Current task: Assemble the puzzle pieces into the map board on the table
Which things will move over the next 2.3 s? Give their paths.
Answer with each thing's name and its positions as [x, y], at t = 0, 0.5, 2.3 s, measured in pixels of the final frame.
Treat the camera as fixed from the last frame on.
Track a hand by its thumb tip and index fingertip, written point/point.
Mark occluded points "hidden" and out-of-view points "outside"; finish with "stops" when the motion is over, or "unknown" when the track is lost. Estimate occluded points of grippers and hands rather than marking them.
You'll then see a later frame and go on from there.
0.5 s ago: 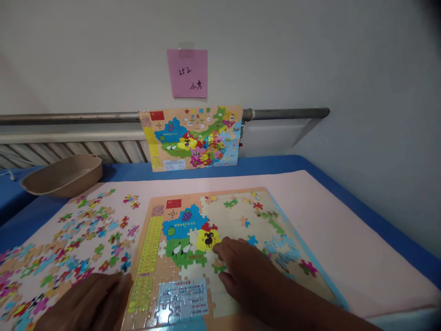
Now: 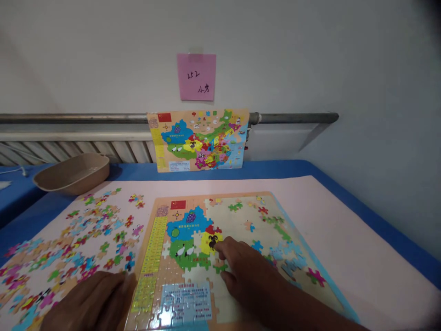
right hand: [230, 273]/[214, 257] [226, 266]/[211, 252] [224, 266]/[208, 250]

